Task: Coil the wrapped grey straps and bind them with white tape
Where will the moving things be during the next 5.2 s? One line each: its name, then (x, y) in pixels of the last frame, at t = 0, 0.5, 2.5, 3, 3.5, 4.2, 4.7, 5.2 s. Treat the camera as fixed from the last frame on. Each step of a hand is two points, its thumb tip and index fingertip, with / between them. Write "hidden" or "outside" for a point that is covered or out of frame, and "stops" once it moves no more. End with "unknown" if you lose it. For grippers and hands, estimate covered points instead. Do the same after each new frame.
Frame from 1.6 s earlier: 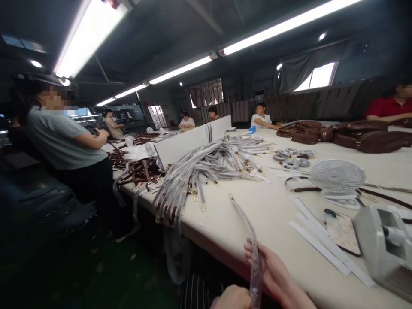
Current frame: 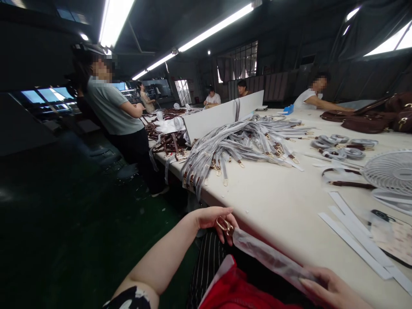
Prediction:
grey wrapped strap with gold clasps: (267, 255) (269, 229) (254, 212) hidden hidden (247, 222) (260, 232) (235, 217)
left hand: (235, 210)/(239, 233) (245, 210)/(238, 223) (241, 192)/(243, 196) unknown
right hand: (300, 278)/(303, 295) (282, 268)/(278, 261) (258, 232)/(259, 248) unknown

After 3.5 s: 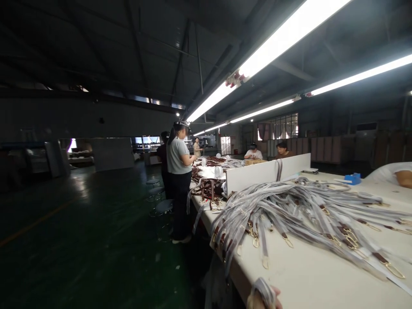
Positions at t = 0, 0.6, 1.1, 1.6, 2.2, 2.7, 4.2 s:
grey wrapped strap with gold clasps: hidden outside outside outside (264, 277) outside outside

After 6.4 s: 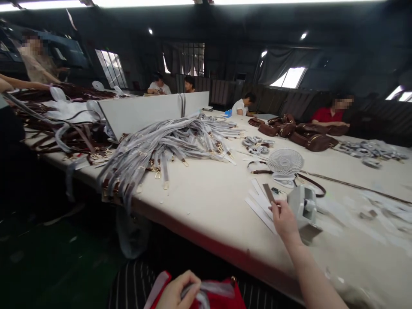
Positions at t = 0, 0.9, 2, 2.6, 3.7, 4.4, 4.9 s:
grey wrapped strap with gold clasps: (206, 292) (196, 303) outside outside (196, 282) (212, 243) hidden
white paper binding strip: (269, 195) hidden (198, 285) (201, 278) (205, 272) (207, 251) hidden
left hand: (201, 280)/(199, 292) (195, 277)/(200, 290) (197, 286)/(193, 304) (199, 288)/(195, 293) (205, 263)/(204, 267) (211, 242)/(208, 242) unknown
right hand: (270, 204)/(266, 205) (203, 304)/outside (194, 274)/(198, 288) (200, 280)/(204, 292) (216, 275)/(201, 270) (318, 217)/(314, 216) (312, 233)/(310, 240)

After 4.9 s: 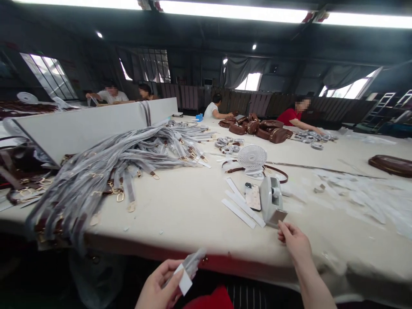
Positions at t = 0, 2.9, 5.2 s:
right hand: (280, 220)/(280, 227) (246, 207)/(246, 202) (189, 231)/(184, 238)

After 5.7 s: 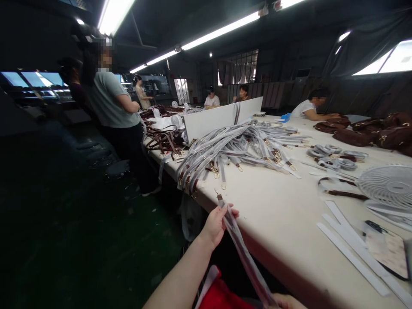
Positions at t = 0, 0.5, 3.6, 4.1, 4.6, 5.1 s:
grey wrapped strap with gold clasps: (243, 251) (256, 252) (257, 243) (264, 255) (257, 227) (253, 219)
left hand: (227, 203)/(231, 205) (229, 209)/(242, 216) (254, 228)/(254, 225) (259, 222)/(269, 260) (261, 232)/(253, 224) (237, 196)/(244, 220)

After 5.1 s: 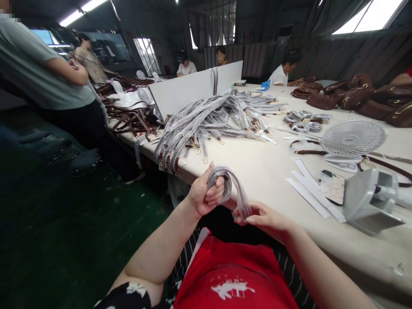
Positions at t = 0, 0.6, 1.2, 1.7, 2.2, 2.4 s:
grey wrapped strap with gold clasps: (229, 184) (214, 174) (199, 165) (225, 191) (236, 220) (232, 206)
left hand: (213, 166)/(218, 186) (200, 157)/(209, 158) (179, 151)/(187, 145) (233, 199)/(230, 187) (236, 206)/(227, 231) (229, 190)/(225, 215)
right hand: (245, 219)/(236, 215) (230, 219)/(229, 216) (233, 211)/(228, 216) (251, 215)/(241, 240) (247, 218)/(246, 231) (251, 203)/(246, 218)

